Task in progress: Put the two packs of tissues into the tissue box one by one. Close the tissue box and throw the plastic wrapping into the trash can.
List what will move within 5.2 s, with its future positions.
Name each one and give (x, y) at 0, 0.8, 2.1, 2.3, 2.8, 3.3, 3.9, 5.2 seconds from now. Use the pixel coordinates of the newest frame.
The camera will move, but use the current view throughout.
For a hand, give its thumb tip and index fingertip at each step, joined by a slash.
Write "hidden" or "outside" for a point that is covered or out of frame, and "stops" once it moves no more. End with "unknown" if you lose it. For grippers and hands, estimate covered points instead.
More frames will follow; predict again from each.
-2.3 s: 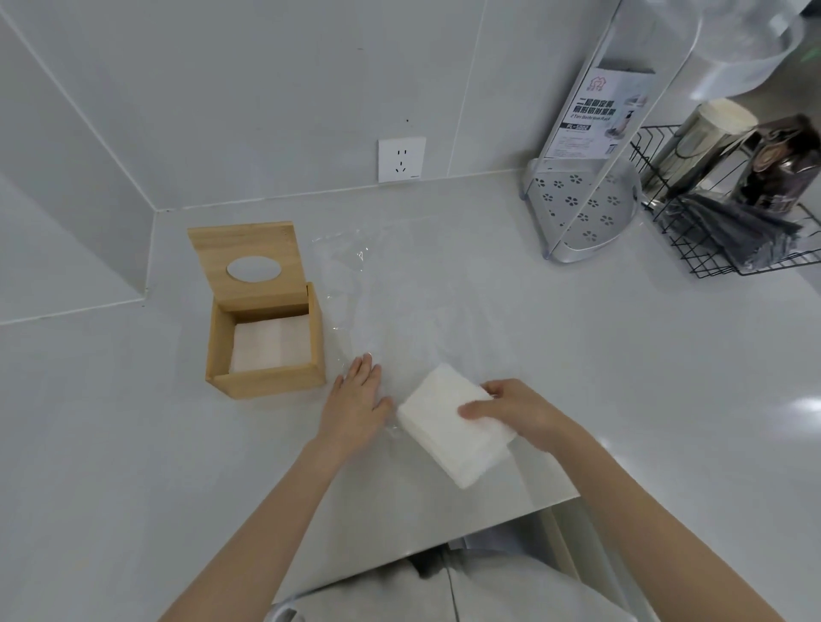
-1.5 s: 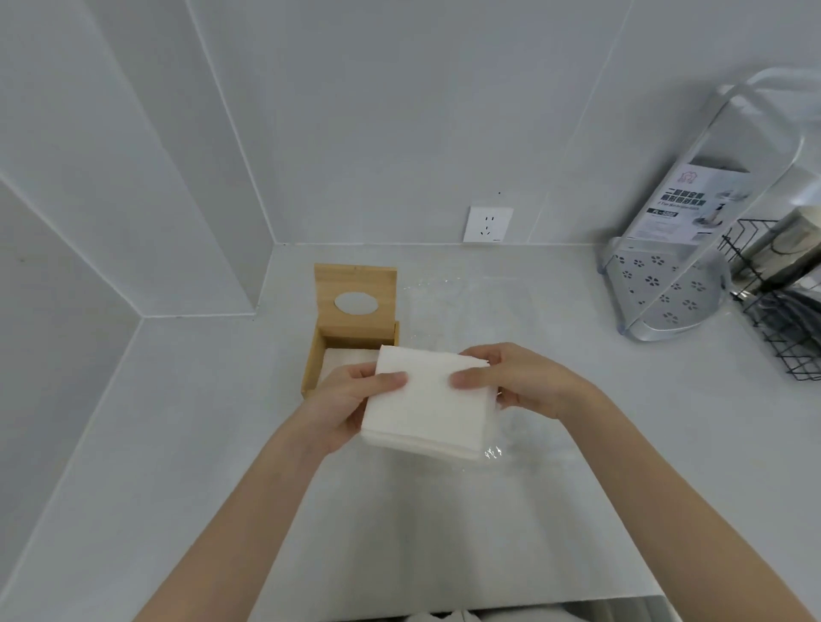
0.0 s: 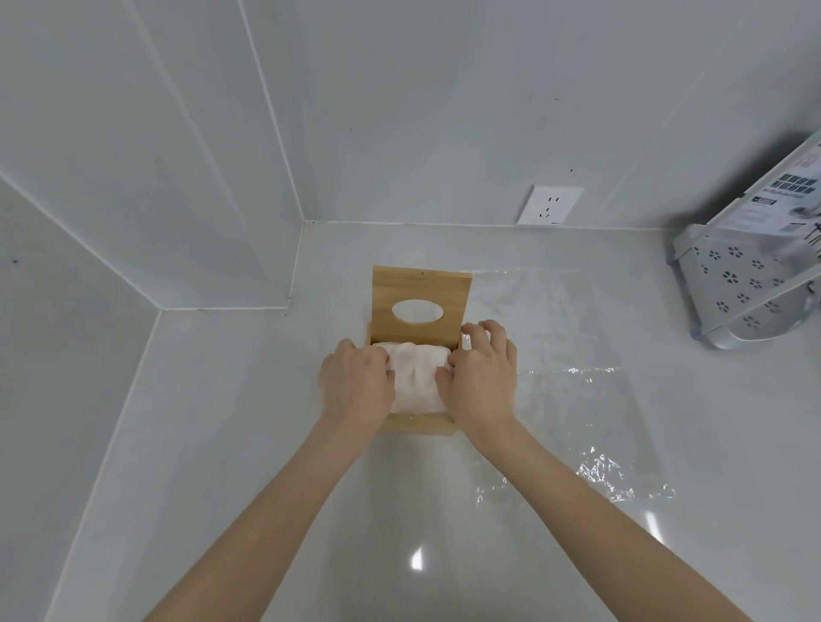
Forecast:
wooden tissue box lid with oval hole: (418, 307) (418, 307) (418, 307) (418, 307) (418, 307) (419, 308) (413, 368) (411, 369)
left hand: (382, 355)/(376, 361) (381, 400)/(380, 370) (360, 381)/(369, 359) (362, 381)/(368, 356) (376, 361)/(372, 345) (388, 281)/(397, 267) (396, 403)/(394, 392) (518, 377)/(513, 354)
right hand: (450, 391)/(452, 393) (456, 378)/(438, 369) (463, 398)/(457, 360) (467, 397)/(458, 366) (442, 385)/(444, 354) (466, 284)/(454, 277) (448, 417)/(444, 399) (602, 349)/(594, 344)

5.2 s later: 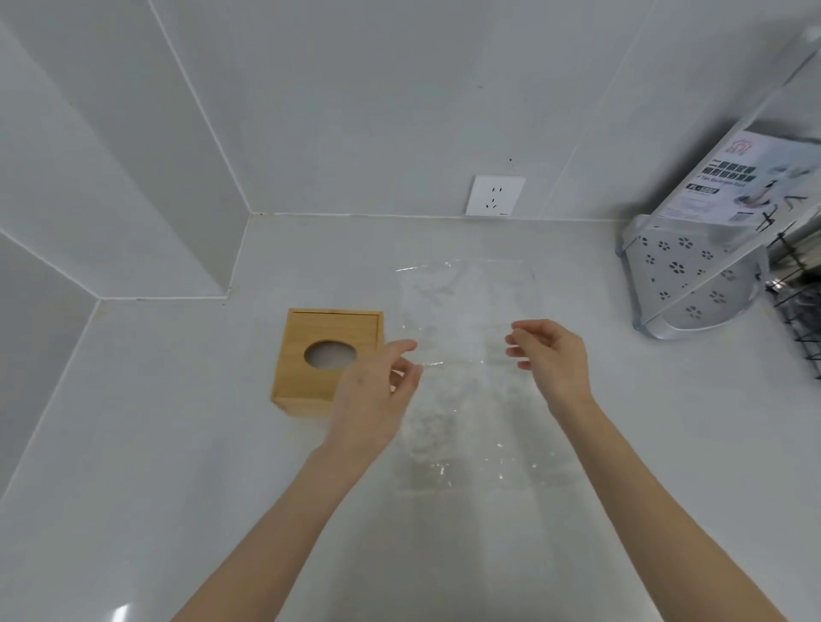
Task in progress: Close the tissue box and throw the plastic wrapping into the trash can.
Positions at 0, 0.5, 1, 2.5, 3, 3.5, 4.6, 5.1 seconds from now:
clear plastic wrapping: (477, 369) (477, 369) (497, 387) (541, 370) (505, 388) (514, 395) outside outside
left hand: (418, 361)/(418, 339) (441, 384)/(406, 345) (444, 388)/(397, 350) (427, 287)/(523, 339) (440, 362)/(469, 337) (428, 338)/(445, 348) outside outside
right hand: (518, 336)/(512, 331) (546, 356)/(565, 346) (565, 364)/(563, 359) (586, 353)/(576, 347) (573, 383)/(555, 359) (596, 363)/(572, 358) outside/(271, 574) outside

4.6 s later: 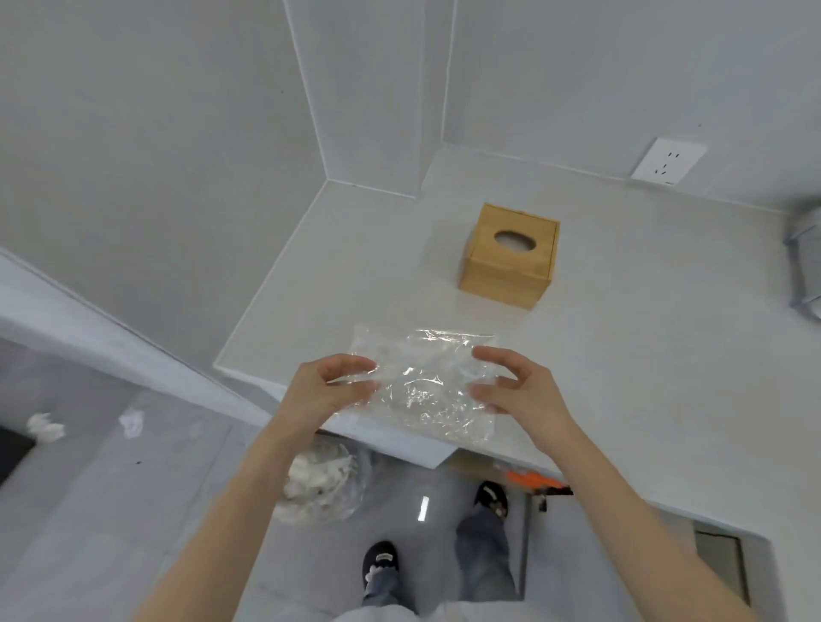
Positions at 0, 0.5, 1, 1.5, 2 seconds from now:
clear plastic wrapping: (423, 382) (287, 472) (304, 471) (314, 470) (305, 465)
left hand: (380, 388)/(378, 370) (246, 479)/(240, 471) (281, 478)/(278, 469) (297, 476)/(293, 461) (293, 472)/(285, 464)
right hand: (469, 391)/(471, 355) (334, 468)/(326, 461) (334, 473)/(329, 470) (335, 470)/(335, 467) (326, 465)/(327, 457)

